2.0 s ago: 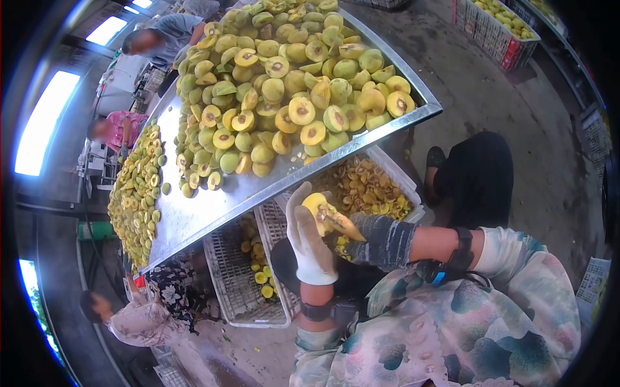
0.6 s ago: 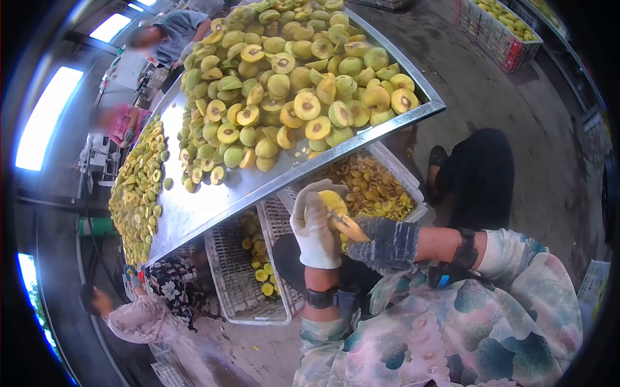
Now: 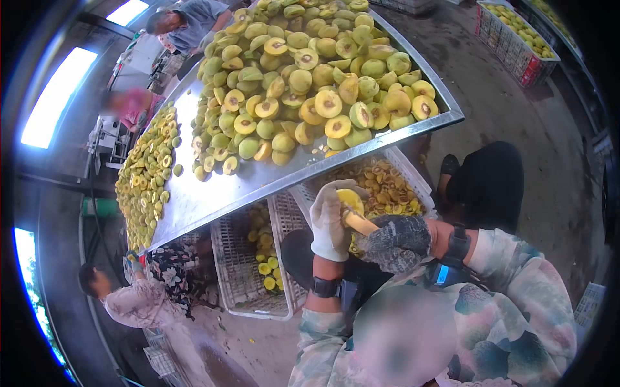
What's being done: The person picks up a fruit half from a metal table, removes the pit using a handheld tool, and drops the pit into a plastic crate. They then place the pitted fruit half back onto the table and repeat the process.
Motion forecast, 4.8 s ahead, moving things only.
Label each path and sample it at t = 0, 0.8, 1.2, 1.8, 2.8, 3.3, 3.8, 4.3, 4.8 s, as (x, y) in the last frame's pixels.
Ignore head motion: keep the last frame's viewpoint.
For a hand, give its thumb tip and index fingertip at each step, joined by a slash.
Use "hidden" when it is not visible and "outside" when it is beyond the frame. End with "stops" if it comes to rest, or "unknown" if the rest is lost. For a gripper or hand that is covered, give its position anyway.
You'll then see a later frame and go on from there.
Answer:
wooden-handled pitting tool: (358, 223) (382, 213) (398, 208) (353, 199) (365, 216) (362, 219) (358, 227) (356, 228) (352, 227)
yellow peach half: (283, 143) (283, 143) (280, 136) (298, 177) (340, 196) (339, 205) (336, 209) (345, 204) (336, 199)
left hand: (330, 192)/(350, 185) (240, 206)/(220, 201) (296, 146)/(276, 133) (282, 170)/(303, 160) (332, 199)/(324, 187) (342, 214)/(322, 203) (319, 225)/(312, 194) (321, 193)/(343, 183) (308, 195)/(320, 184)
right hand: (370, 237)/(361, 245) (387, 233)/(389, 229) (396, 226)/(395, 219) (352, 225)/(349, 205) (360, 244)/(356, 222) (357, 246)/(345, 231) (360, 254)/(346, 244) (370, 242)/(357, 248) (364, 242)/(356, 250)

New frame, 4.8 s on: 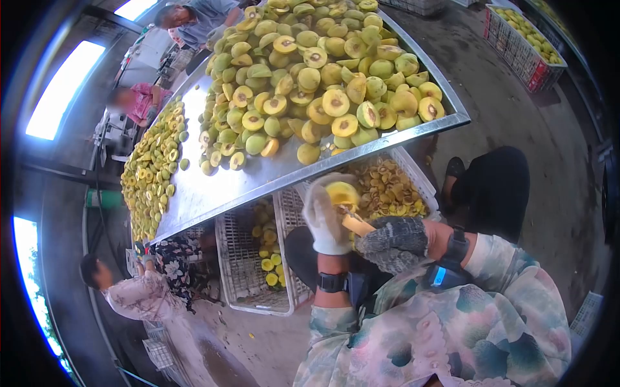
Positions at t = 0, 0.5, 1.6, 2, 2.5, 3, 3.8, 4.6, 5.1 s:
wooden-handled pitting tool: (356, 224) (381, 224) (358, 212) (357, 219) (357, 220) (363, 213) (391, 202) (365, 197) (368, 221)
yellow-green peach half: (309, 153) (308, 151) (334, 197) (340, 200) (339, 207) (311, 207) hidden hidden hidden
yellow peach half: (312, 133) (312, 133) (312, 133) (312, 133) (312, 133) (312, 133) (312, 136) (336, 187) (357, 201)
left hand: (313, 191)/(325, 181) (307, 160)/(283, 144) (317, 187)/(320, 179) (323, 199)/(320, 191) (322, 198)/(332, 181) (283, 202)/(306, 191) (324, 146)/(308, 128) (314, 173)/(329, 165) (334, 184)/(350, 183)
right hand: (367, 240)/(359, 247) (382, 236)/(382, 239) (354, 235)/(352, 220) (352, 240)/(346, 228) (353, 244)/(349, 240) (372, 235)/(369, 237) (387, 218)/(394, 214) (362, 222)/(369, 205) (364, 241)/(361, 234)

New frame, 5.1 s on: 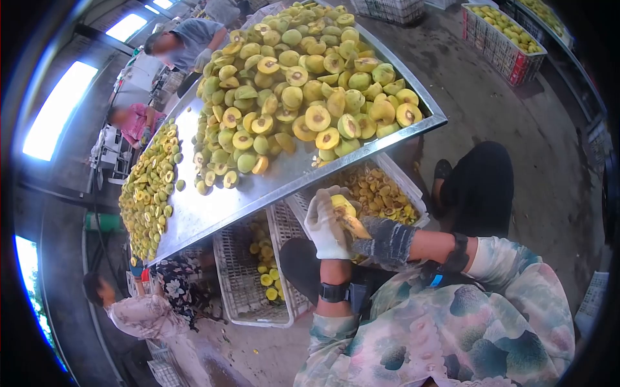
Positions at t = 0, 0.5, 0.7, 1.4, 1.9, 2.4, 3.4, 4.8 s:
wooden-handled pitting tool: (354, 225) (349, 232) (350, 212) (392, 211) (372, 192) (348, 202) (354, 195) (357, 213)
yellow peach half: (341, 207) (342, 213) (306, 212) hidden hidden hidden hidden hidden
orange-yellow peach half: (285, 142) (285, 142) (285, 142) (279, 127) (272, 162) (255, 217) hidden hidden
yellow peach half: (327, 138) (327, 138) (327, 138) (327, 138) (327, 138) (327, 138) (310, 179) (296, 208)
left hand: (317, 193)/(333, 191) (318, 197)/(344, 195) (285, 204)/(294, 200) (288, 152)/(288, 132) (258, 170)/(266, 156) (239, 216)/(243, 207) (305, 172)/(307, 169) (291, 204)/(292, 196)
right hand: (351, 245)/(348, 239) (362, 241)/(358, 250) (362, 232)/(359, 238) (385, 223)/(388, 223) (370, 212)/(371, 212) (349, 224)/(354, 208) (353, 219)/(359, 205) (367, 232)/(367, 229)

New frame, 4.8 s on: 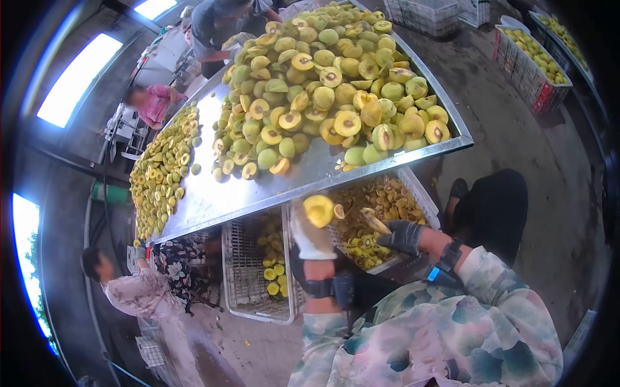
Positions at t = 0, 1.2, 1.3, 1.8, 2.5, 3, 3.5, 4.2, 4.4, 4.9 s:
wooden-handled pitting tool: (375, 223) (368, 203) (361, 204) (360, 226) (360, 244) (393, 228) (385, 209) (365, 221) (368, 227) (366, 235)
orange peach half: (280, 166) (308, 177) (321, 187) (340, 211) (355, 224) hidden hidden hidden hidden hidden
yellow-green peach half: hidden (324, 164) (324, 164) (324, 164) (324, 164) (324, 164) (321, 149) (344, 197) (346, 205) (351, 216)
left hand: (313, 205)/(315, 197) (302, 174)/(309, 164) (309, 179)/(319, 170) (314, 202)/(335, 193) (331, 207)/(362, 207) (274, 195)/(247, 181) (325, 160)/(312, 150) (331, 194)/(329, 189) (336, 204)/(329, 195) (322, 218)/(337, 200)
right hand: (383, 242)/(382, 239) (368, 229)/(370, 216) (359, 229)/(362, 215) (355, 246)/(360, 232) (367, 264)/(358, 268) (397, 254)/(392, 247) (381, 230)/(384, 228) (360, 242)/(365, 229) (361, 247)/(366, 235) (365, 257)/(357, 245)

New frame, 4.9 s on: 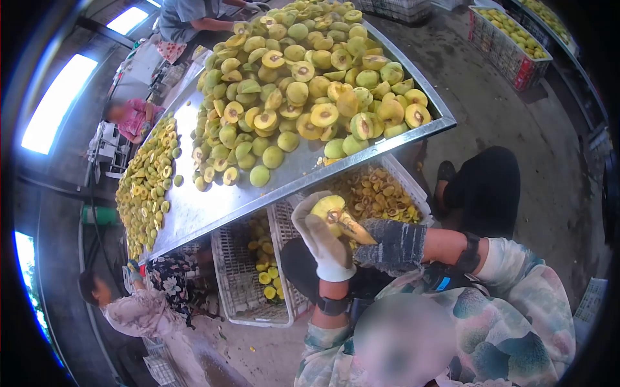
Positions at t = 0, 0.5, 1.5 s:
wooden-handled pitting tool: (354, 228) (355, 232) (390, 221)
left hand: (304, 216)/(318, 196) (313, 202)/(334, 190) (272, 178)/(255, 164)
right hand: (355, 252)/(345, 240) (371, 246)/(358, 256) (387, 236)/(389, 232)

